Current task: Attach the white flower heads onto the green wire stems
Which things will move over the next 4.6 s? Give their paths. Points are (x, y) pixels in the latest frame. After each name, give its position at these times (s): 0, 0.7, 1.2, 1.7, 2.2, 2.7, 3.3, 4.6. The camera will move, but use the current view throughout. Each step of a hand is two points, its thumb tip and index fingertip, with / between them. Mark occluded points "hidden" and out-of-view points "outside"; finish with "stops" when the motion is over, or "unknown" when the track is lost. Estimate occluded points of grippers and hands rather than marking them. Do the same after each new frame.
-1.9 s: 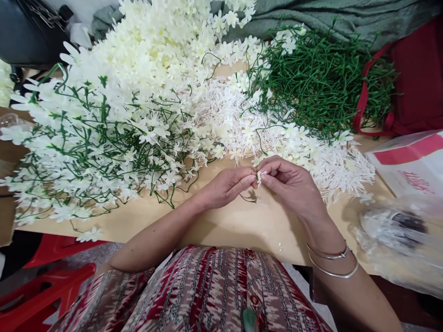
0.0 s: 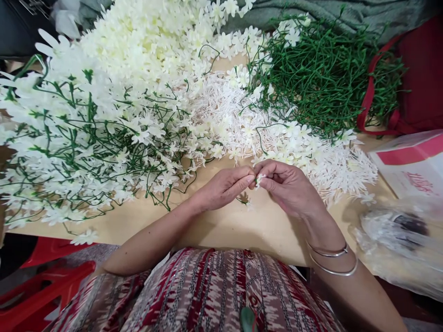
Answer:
left hand: (257, 179)/(251, 191) (257, 176)/(250, 191) (255, 173)/(247, 187) (251, 171)/(251, 187) (255, 177)/(251, 190) (254, 176)/(247, 190) unknown
right hand: (255, 182)/(260, 181) (255, 180)/(261, 180) (252, 176)/(259, 175) (256, 174)/(255, 168) (256, 178)/(259, 178) (254, 176)/(258, 178) (297, 157)/(297, 157) (235, 163)/(238, 168)

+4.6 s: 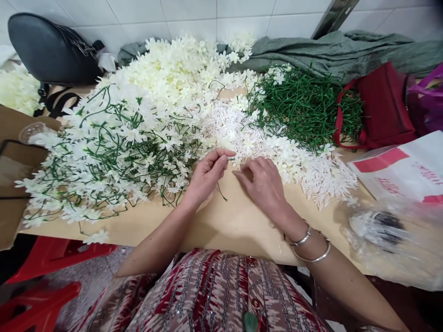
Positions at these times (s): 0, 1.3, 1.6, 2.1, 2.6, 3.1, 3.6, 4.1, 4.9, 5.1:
green wire stem: (220, 190) (220, 190) (220, 190) (220, 190) (220, 190) (220, 190) (240, 178) (241, 183) (236, 189) (237, 190)
white flower head: (231, 159) (252, 156) (255, 160) (260, 160) (258, 160) (271, 154) (269, 161) (258, 169) (252, 170) (257, 170)
left hand: (230, 156)/(236, 156) (251, 156)/(246, 157) (251, 160)/(253, 160) (256, 167)/(257, 159) (252, 166)/(250, 157) (240, 167)/(245, 165) (243, 163)/(242, 162) (253, 170)/(251, 171) (252, 173)/(248, 176) (251, 172)/(250, 170)
right hand: (239, 168)/(242, 173) (260, 162)/(258, 162) (258, 163)/(255, 166) (257, 164)/(259, 162) (258, 163)/(255, 159) (269, 156)/(272, 159) (263, 162)/(265, 164) (255, 170)/(258, 175) (248, 172)/(254, 178) (255, 170)/(258, 176)

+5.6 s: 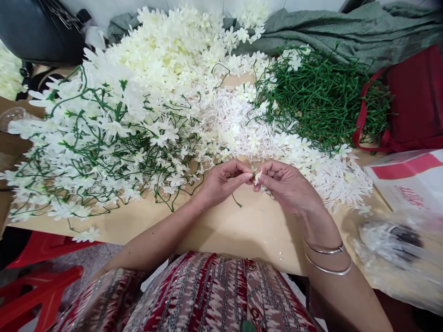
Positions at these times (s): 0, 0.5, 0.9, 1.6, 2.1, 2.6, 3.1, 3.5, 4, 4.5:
green wire stem: (235, 196) (236, 196) (219, 205) (228, 198) (228, 198) (228, 198) (228, 198) (228, 198) (229, 192) (237, 186)
white flower head: (258, 177) (257, 177) (241, 193) (242, 214) (242, 214) (242, 214) (242, 214) (242, 214) (244, 194) (248, 176)
white flower head: hidden hidden (254, 173) (250, 163) (248, 164) (252, 167) (256, 166) (270, 162) (289, 156) (295, 153)
left hand: (256, 177)/(251, 178) (256, 178)/(251, 179) (244, 183)/(239, 185) (251, 167)/(249, 161) (252, 161)/(243, 163) (255, 167)/(253, 166) (255, 174)/(255, 164) (230, 171)/(241, 171) (216, 207)/(223, 209) (241, 208)/(239, 209)
right hand: (255, 177)/(258, 179) (254, 176)/(259, 178) (266, 167)/(267, 166) (260, 178)/(262, 179) (261, 171)/(261, 172) (256, 169)/(257, 171) (258, 168)/(256, 169) (266, 165)/(271, 167) (282, 156)/(291, 161) (287, 153)/(294, 157)

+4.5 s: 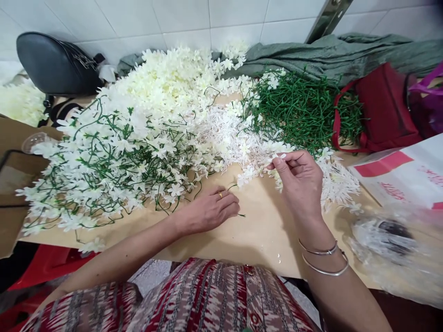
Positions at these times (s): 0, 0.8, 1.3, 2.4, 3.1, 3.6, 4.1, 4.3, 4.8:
green wire stem: (231, 191) (234, 183) (233, 185) (227, 192) (242, 181) (239, 182) (117, 119) hidden hidden
white flower head: (242, 182) (235, 203) (234, 203) (230, 212) (228, 213) (227, 215) hidden hidden hidden
white flower head: (279, 158) (257, 173) (250, 177) (244, 177) (250, 177) (246, 178) (117, 108) hidden hidden
left hand: (236, 211)/(236, 214) (241, 174)/(240, 175) (242, 174)/(239, 177) (244, 178)/(241, 181) (246, 180)/(245, 191) (245, 181)/(239, 194) (131, 143)/(134, 128) (96, 137)/(38, 90) (240, 154)/(244, 143)
right hand: (273, 158)/(279, 162) (252, 172)/(254, 170) (246, 180)/(249, 178) (240, 178)/(246, 180) (245, 179)/(251, 179) (241, 180)/(250, 181) (266, 173)/(266, 168) (266, 187)/(265, 185) (238, 180)/(241, 165)

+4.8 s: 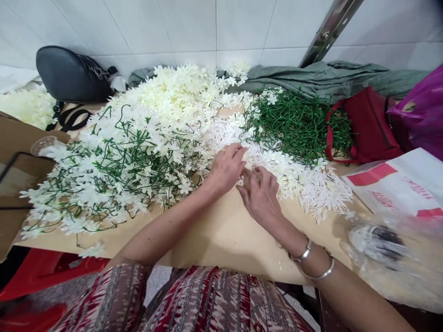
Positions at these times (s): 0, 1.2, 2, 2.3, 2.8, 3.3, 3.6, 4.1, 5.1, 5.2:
white flower head: hidden hidden (248, 165) (251, 159) (251, 154) (263, 165) (262, 166) (265, 166) (258, 158) (259, 159)
left hand: (242, 162)/(246, 152) (242, 150)/(244, 152) (249, 168)/(248, 165) (252, 162)/(254, 160) (258, 157)/(257, 152) (263, 168)/(266, 161) (261, 170)/(268, 162) (261, 169)/(264, 159) (257, 158)/(254, 157) (258, 159)/(257, 158)
right hand: (240, 186)/(243, 172) (284, 162)/(283, 160) (277, 164)/(276, 160) (279, 163)/(278, 162) (272, 167)/(270, 165) (269, 168)/(267, 169) (267, 169)/(268, 170) (266, 168)/(278, 161) (266, 166)/(267, 166) (265, 167)/(267, 166)

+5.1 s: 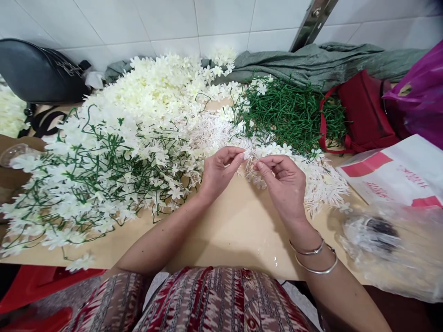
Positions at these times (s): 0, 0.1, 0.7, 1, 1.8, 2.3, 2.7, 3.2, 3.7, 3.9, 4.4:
white flower head: (248, 155) (249, 157) (257, 162) (254, 161) (250, 156) (254, 161) (258, 163) (261, 162) (265, 161) (283, 155) (315, 151)
left hand: (247, 155)/(245, 154) (248, 157)/(247, 155) (255, 166)/(254, 161) (260, 166)/(251, 160) (248, 156)/(244, 155) (253, 161)/(252, 159) (256, 166)/(259, 163) (257, 167)/(261, 163) (256, 163)/(252, 157) (268, 187)/(270, 188) (278, 296)/(279, 313)
right hand: (257, 164)/(258, 163) (256, 164)/(258, 164) (257, 165)/(258, 166) (256, 165)/(256, 166) (255, 165)/(263, 169) (257, 167)/(261, 171) (257, 166)/(267, 161) (259, 165)/(265, 154) (267, 160)/(269, 161) (282, 156)/(288, 157) (312, 149)/(321, 152)

